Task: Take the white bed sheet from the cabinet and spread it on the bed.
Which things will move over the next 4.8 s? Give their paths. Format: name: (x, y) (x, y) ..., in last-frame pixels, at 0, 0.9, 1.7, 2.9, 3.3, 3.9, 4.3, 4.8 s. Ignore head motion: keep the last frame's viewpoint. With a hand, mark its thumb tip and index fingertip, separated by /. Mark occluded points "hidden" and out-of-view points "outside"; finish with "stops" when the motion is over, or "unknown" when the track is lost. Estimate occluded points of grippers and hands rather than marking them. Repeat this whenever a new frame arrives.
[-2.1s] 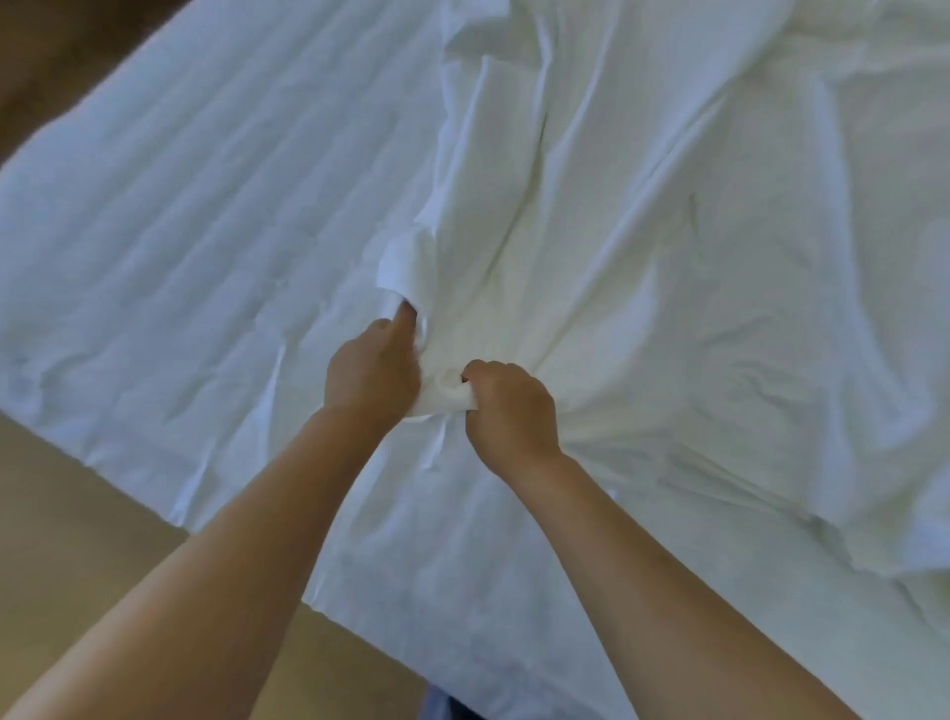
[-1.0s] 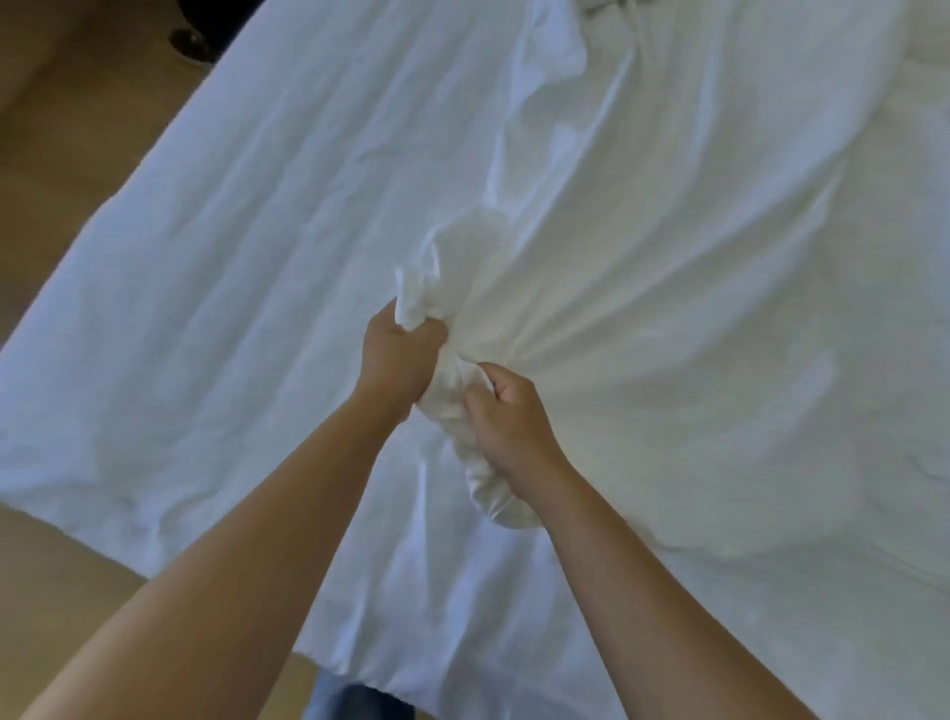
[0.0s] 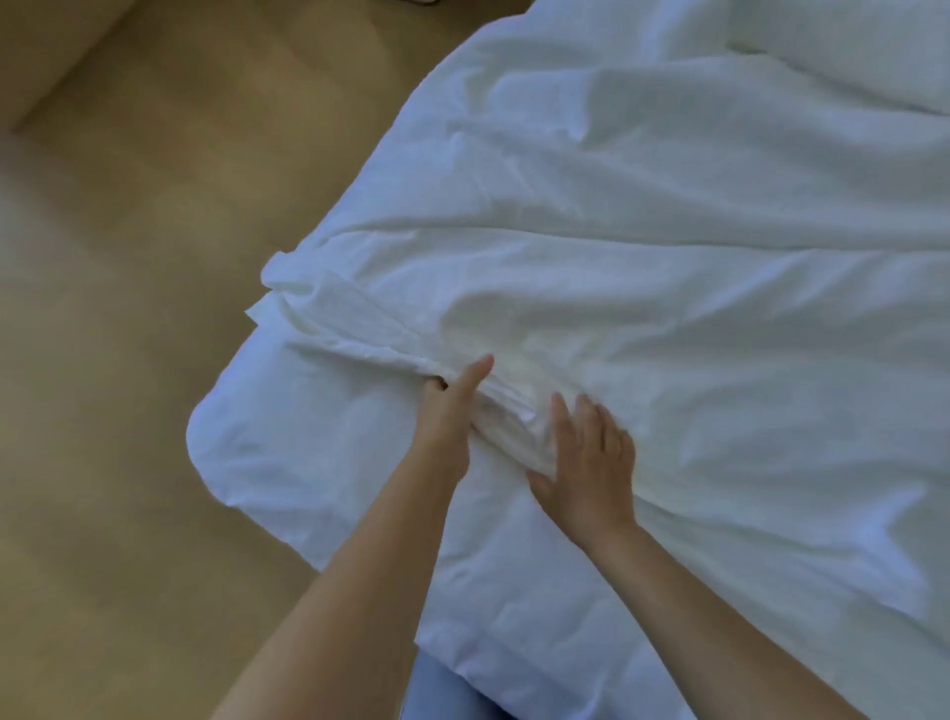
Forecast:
white bed sheet: (683, 282) (675, 363) (646, 377) (669, 393) (728, 399) (698, 401) (748, 444) (831, 474)
left hand: (492, 360)/(479, 358) (417, 439)/(425, 432) (395, 459)/(403, 471) (488, 442)/(467, 444) (481, 442)/(485, 435) (572, 609)/(614, 574) (687, 566)/(685, 556) (758, 589)/(741, 556)
right hand: (531, 476)/(558, 398) (481, 508)/(497, 516) (492, 448)/(502, 477) (490, 484)/(528, 526) (590, 538)/(596, 500) (676, 629)/(708, 584) (752, 642)/(753, 615) (797, 663)/(790, 626)

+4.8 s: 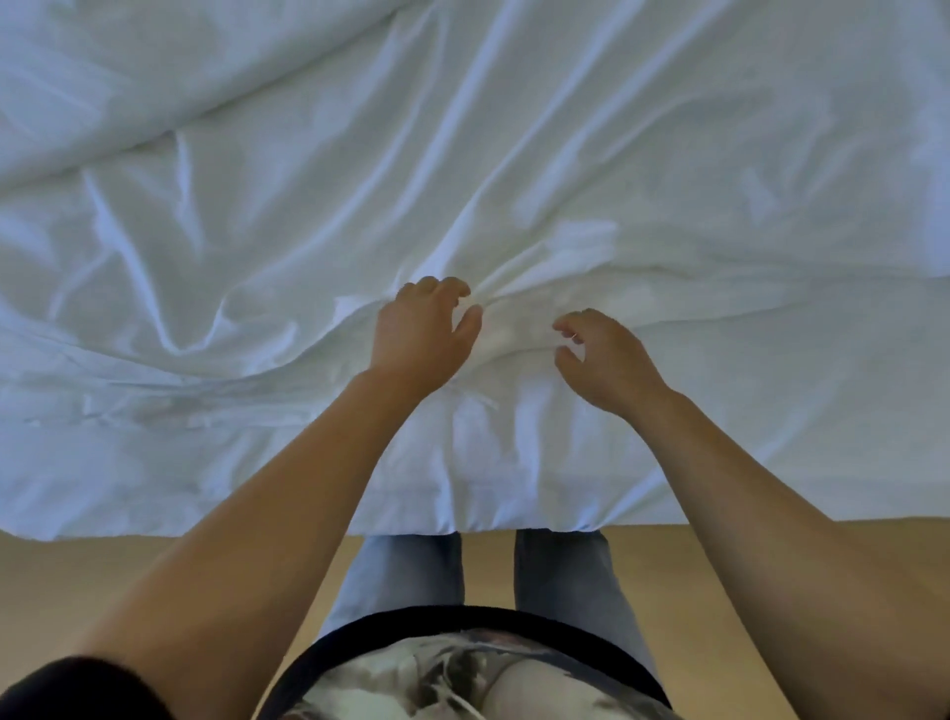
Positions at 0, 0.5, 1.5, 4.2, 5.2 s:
white bed sheet: (475, 163) (698, 132) outside outside outside
left hand: (473, 301)/(464, 286) (710, 273)/(719, 216) (911, 265)/(878, 227) outside outside
right hand: (561, 340)/(555, 317) (794, 324)/(781, 300) outside outside outside

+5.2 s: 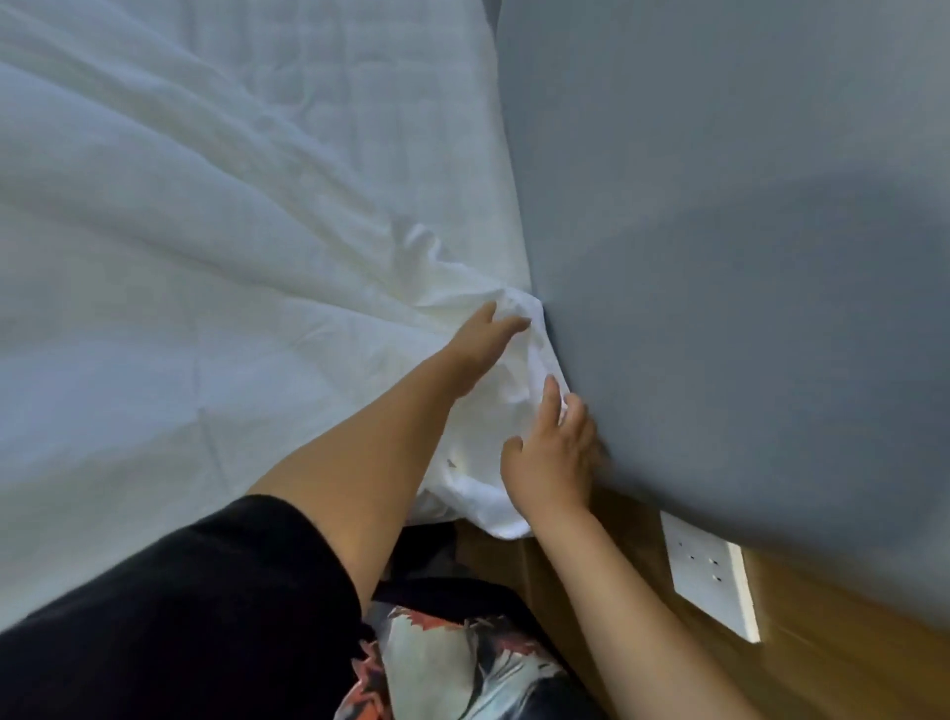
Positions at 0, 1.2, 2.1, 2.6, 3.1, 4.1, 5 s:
white bed sheet: (208, 312) outside (279, 15) outside outside outside outside
left hand: (526, 322)/(501, 304) (72, 47)/(88, 68) outside unknown
right hand: (521, 432)/(552, 373) (74, 65)/outside outside outside outside outside outside

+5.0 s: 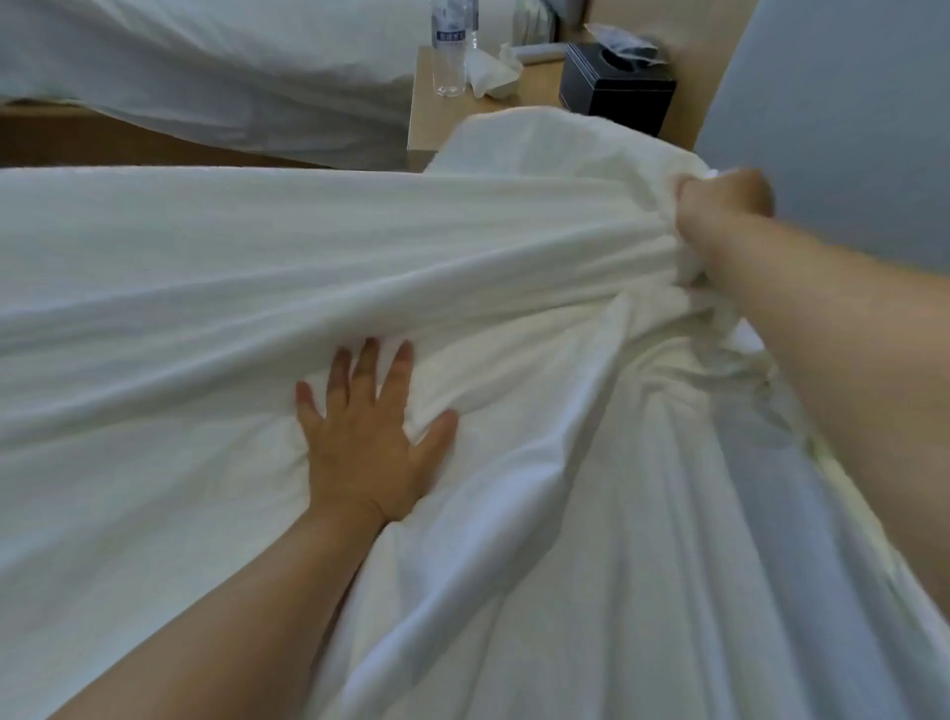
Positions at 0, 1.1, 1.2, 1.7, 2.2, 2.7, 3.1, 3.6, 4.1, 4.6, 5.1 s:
white bed sheet: (445, 401) (402, 661) outside hidden hidden hidden hidden hidden hidden hidden hidden
left hand: (447, 411)/(401, 336) outside outside unknown
right hand: (669, 186)/(687, 194) (579, 596)/(618, 480) outside unknown

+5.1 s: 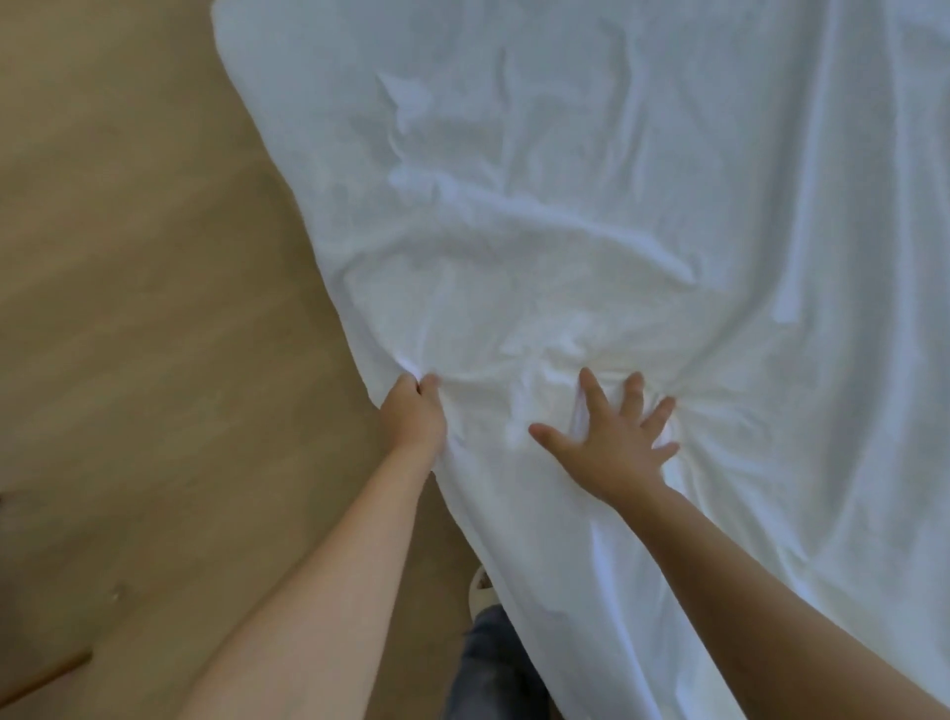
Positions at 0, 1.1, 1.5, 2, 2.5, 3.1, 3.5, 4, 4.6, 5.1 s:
white bed sheet: (638, 282) outside outside outside hidden outside outside outside hidden hidden
left hand: (420, 367)/(422, 397) (902, 633)/(930, 574) outside outside outside outside outside outside outside outside
right hand: (530, 420)/(587, 367) outside outside outside outside outside outside outside outside outside

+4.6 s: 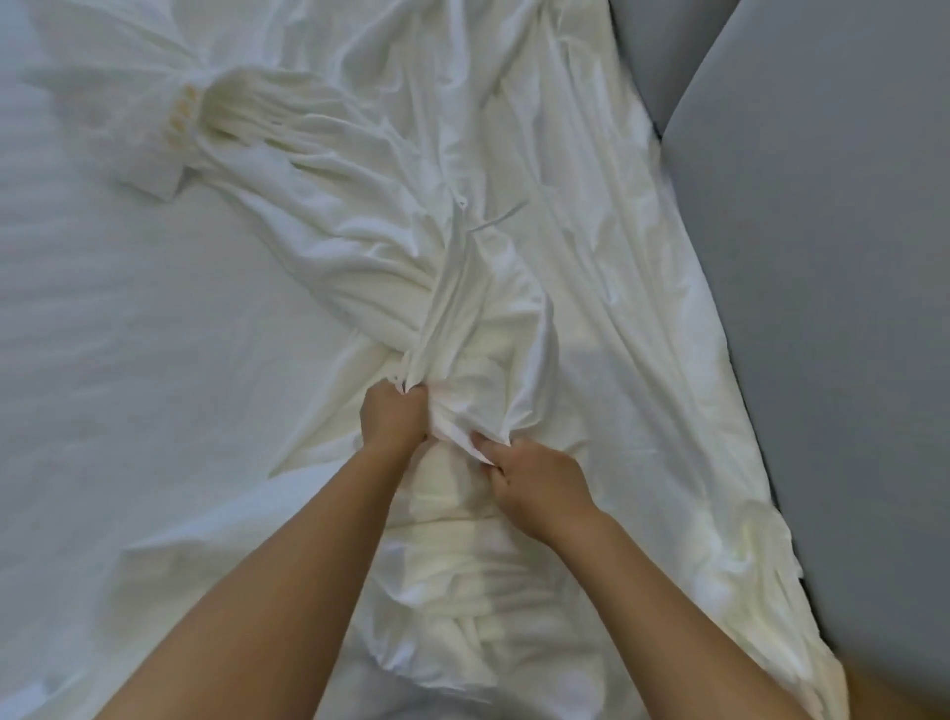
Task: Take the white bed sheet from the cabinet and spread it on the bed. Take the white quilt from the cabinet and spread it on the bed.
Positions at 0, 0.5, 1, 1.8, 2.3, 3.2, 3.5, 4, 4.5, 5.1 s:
white bed sheet: (505, 327) (330, 524) hidden hidden hidden hidden hidden hidden hidden hidden
left hand: (417, 385)/(425, 392) (217, 612)/(233, 581) unknown
right hand: (483, 453)/(468, 420) (333, 572)/(340, 521) outside unknown

